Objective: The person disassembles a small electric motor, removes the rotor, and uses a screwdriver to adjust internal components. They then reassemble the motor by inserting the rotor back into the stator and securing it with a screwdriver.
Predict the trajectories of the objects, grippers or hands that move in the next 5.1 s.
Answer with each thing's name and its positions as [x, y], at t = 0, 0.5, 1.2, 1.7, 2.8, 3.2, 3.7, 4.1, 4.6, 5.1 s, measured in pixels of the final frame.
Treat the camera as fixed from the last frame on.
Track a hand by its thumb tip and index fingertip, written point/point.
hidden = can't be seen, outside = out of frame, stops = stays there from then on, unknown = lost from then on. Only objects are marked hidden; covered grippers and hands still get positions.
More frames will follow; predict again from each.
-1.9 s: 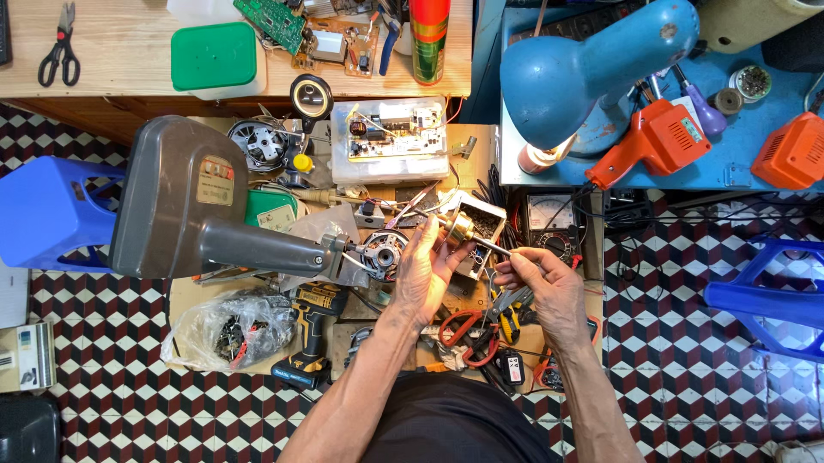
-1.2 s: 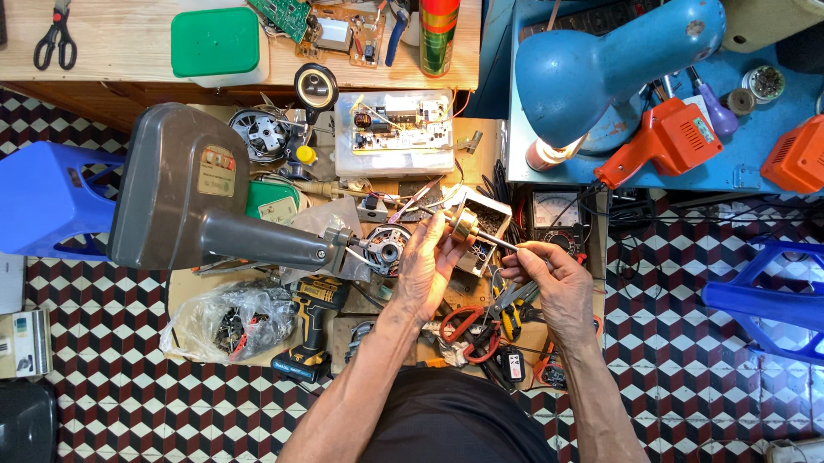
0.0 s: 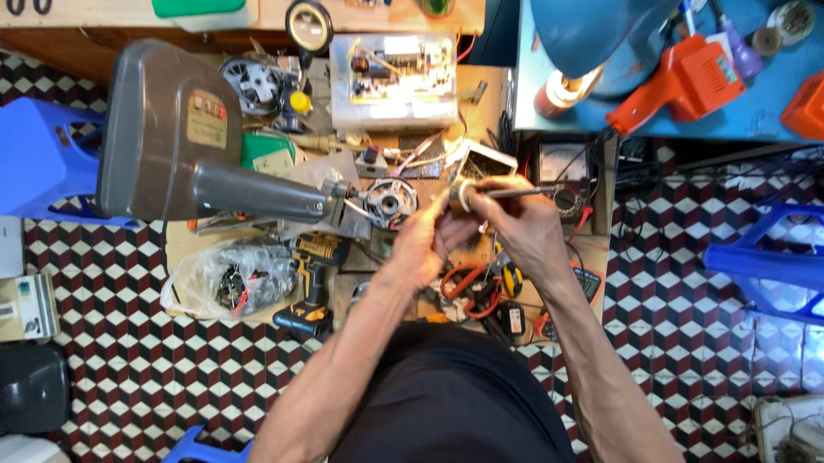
motor rotor with steel shaft: [463, 194] [435, 208] [437, 239] [442, 240] [379, 258] [372, 290] [383, 289] [364, 295] [297, 338] [284, 304]
left hand: [444, 192]/[460, 193] [426, 234]/[436, 201] [440, 264]/[434, 223] [443, 264]/[436, 221] [391, 272]/[372, 244] [385, 300]/[369, 275] [398, 300]/[380, 275] [377, 303]/[358, 284] [302, 342]/[296, 332] [291, 309]/[278, 295]
right hand: [475, 201]/[478, 188] [452, 204]/[446, 195] [464, 244]/[457, 229] [464, 245]/[460, 231] [488, 261]/[488, 256] [483, 261]/[490, 253] [476, 257]/[481, 261] [473, 255]/[475, 261] [470, 248]/[474, 246] [453, 269]/[452, 283]

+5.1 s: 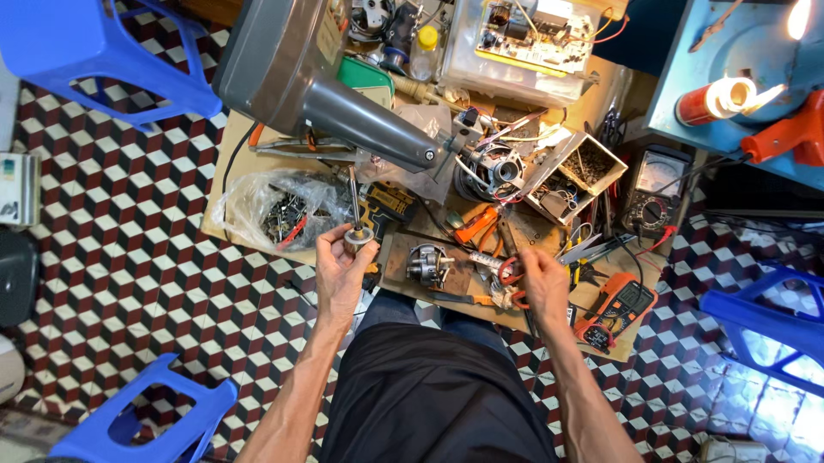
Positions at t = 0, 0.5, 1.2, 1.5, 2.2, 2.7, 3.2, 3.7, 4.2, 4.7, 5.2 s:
motor rotor with steel shaft: [359, 238] [381, 229] [518, 225] [569, 190] [526, 240] hidden hidden hidden hidden hidden hidden
small red and white flip-top bottle: [713, 102] [713, 102] [713, 102] [713, 102] [741, 169] [597, 268] [625, 272] [616, 267] [646, 268] [665, 244] [739, 98]
bunch of small dark washers: hidden hidden hidden hidden hidden hidden hidden hidden [593, 226] [597, 205] [622, 145]
left hand: [371, 245]/[351, 227] [390, 239]/[371, 216] [524, 240]/[514, 214] [589, 201]/[579, 182] [513, 252]/[526, 236] [571, 216]/[595, 239] [608, 208]/[634, 245] [587, 187]/[613, 216] [579, 179]/[626, 191] [589, 163]/[637, 162] [606, 96]/[654, 97]
right hand: [526, 251]/[516, 266] [499, 264]/[495, 261] [607, 268]/[592, 264] [725, 170]/[754, 161] [709, 167]/[745, 158] [595, 287]/[622, 248] [625, 307]/[641, 258] [602, 293]/[637, 243] [609, 283]/[657, 245] [636, 249]/[659, 231] [702, 101]/[748, 88]

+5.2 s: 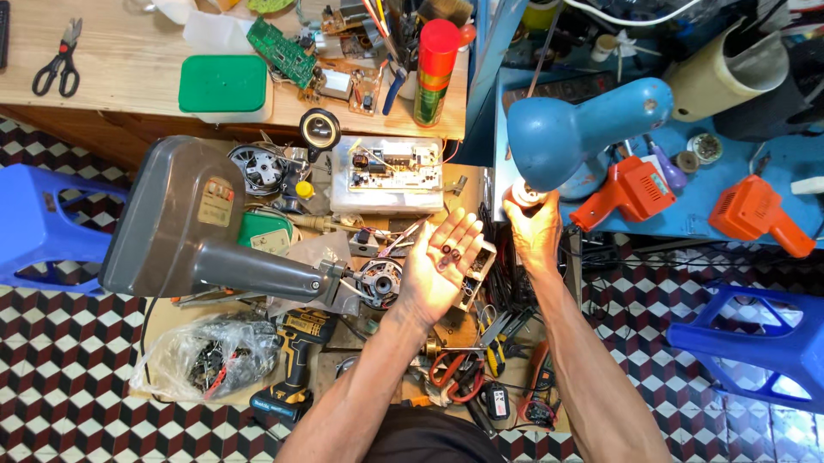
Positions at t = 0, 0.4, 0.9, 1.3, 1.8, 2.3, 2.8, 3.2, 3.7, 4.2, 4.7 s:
bunch of small dark washers: [449, 253] [463, 250] [468, 257] [470, 256] [462, 261] [459, 272] stops
left hand: [425, 220]/[459, 214] [441, 218]/[474, 207] [445, 222]/[483, 212] [446, 222]/[488, 214] [442, 227]/[479, 219] [442, 238]/[476, 231] [437, 239]/[472, 232] [439, 240]/[475, 233] [436, 239]/[474, 233] [428, 238]/[474, 232] [426, 240]/[474, 234]
right hand: [506, 201]/[535, 185] [493, 257]/[496, 247] [480, 261]/[485, 255] [476, 267]/[481, 256] [490, 270]/[493, 266] [498, 272]/[493, 267] [495, 276]/[489, 266] [500, 274]/[491, 270] [497, 278]/[493, 280] [456, 289]/[460, 281] [460, 288]/[464, 286]

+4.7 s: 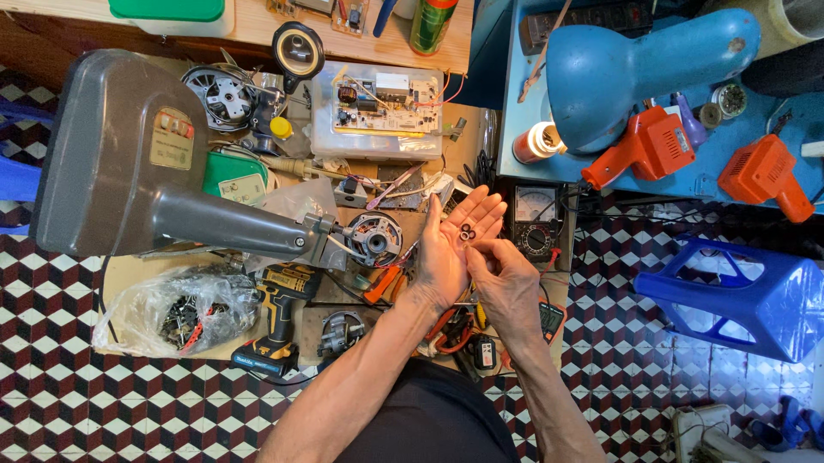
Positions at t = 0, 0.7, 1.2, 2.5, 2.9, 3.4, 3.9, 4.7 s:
motor rotor with steel shaft: hidden hidden hidden hidden [431, 305] [436, 297] [442, 296] [449, 304]
bunch of small dark washers: [466, 233] [463, 234] [465, 234] hidden hidden hidden [441, 273] [441, 273]
single small washer: hidden hidden hidden [489, 236] [483, 261] hidden hidden hidden
left hand: [430, 194]/[485, 188] [465, 213]/[476, 190] [464, 212]/[483, 191] [479, 222]/[485, 195] [381, 256]/[393, 278] [418, 265]/[429, 263] [418, 251]/[421, 256] [447, 287]/[454, 289]
right hand: [469, 252]/[472, 249] [481, 240]/[473, 240] [488, 240]/[484, 238] [498, 238]/[486, 238] [490, 265]/[485, 264] [490, 307]/[483, 307] [486, 309]/[480, 310] [470, 306]/[461, 302]

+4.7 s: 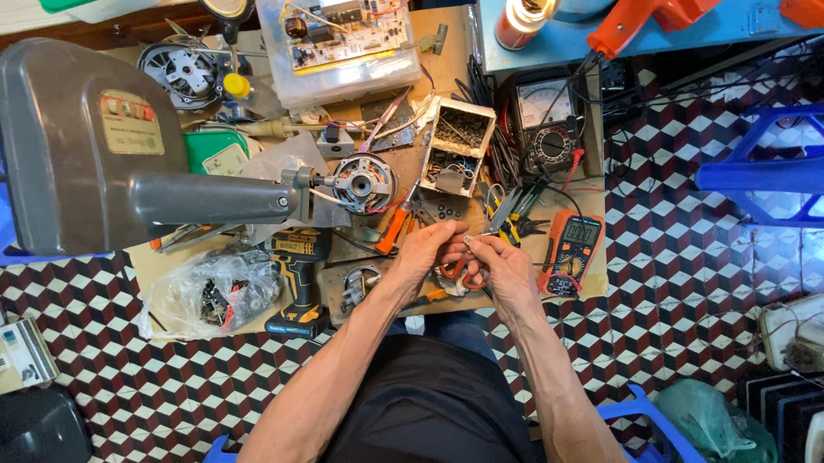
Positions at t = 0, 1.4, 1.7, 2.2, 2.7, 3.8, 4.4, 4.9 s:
motor rotor with steel shaft: [456, 244] [439, 249] [442, 252] [443, 254] [439, 254] [435, 248] [430, 249] [438, 246]
left hand: [450, 227]/[462, 229] [425, 250]/[429, 244] [430, 252]/[436, 243] [435, 255]/[439, 244] [433, 256]/[436, 243] [434, 257]/[431, 232] [395, 248]/[382, 226] [436, 262]/[436, 232]
right hand: [475, 242]/[466, 240] [463, 237]/[462, 228] [452, 245]/[453, 233] [447, 249]/[448, 235] [446, 253]/[442, 248] [440, 268]/[439, 250] [457, 252]/[452, 252] [510, 252]/[507, 252]

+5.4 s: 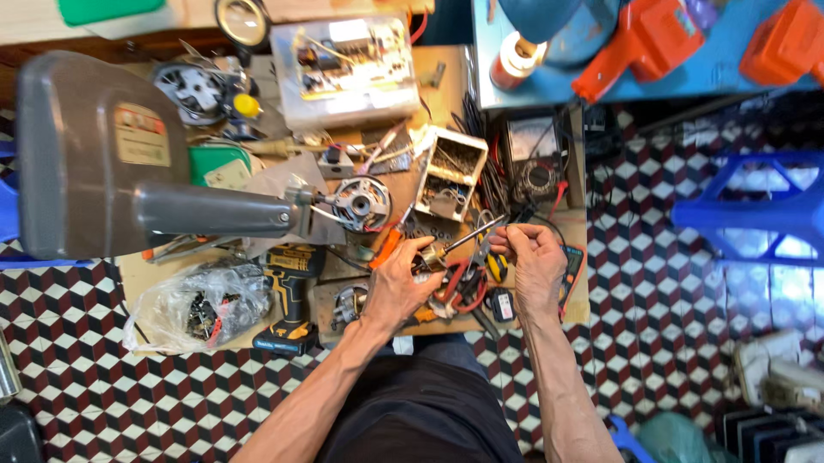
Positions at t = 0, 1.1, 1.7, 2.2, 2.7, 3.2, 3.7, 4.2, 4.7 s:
motor rotor with steel shaft: [433, 257] [410, 200] [409, 207] [409, 211] [413, 215] [421, 227] [423, 228] stops
single small washer: hidden [504, 162] [497, 167] [495, 187] hidden hidden hidden hidden hidden
left hand: [439, 276]/[428, 240] [413, 223]/[409, 186] [420, 226]/[409, 190] [415, 236]/[421, 193] [420, 242]/[423, 194] [429, 253]/[432, 201] [428, 246]/[429, 215] [426, 230]/[435, 217] [437, 229]/[437, 216]
right hand: [515, 228]/[511, 228] [513, 168]/[503, 165] [508, 177]/[501, 155] [513, 195]/[501, 177] [506, 206]/[497, 192] [492, 216]/[481, 208] [483, 214]/[474, 207] [503, 177]/[480, 172] [487, 208]/[488, 170]

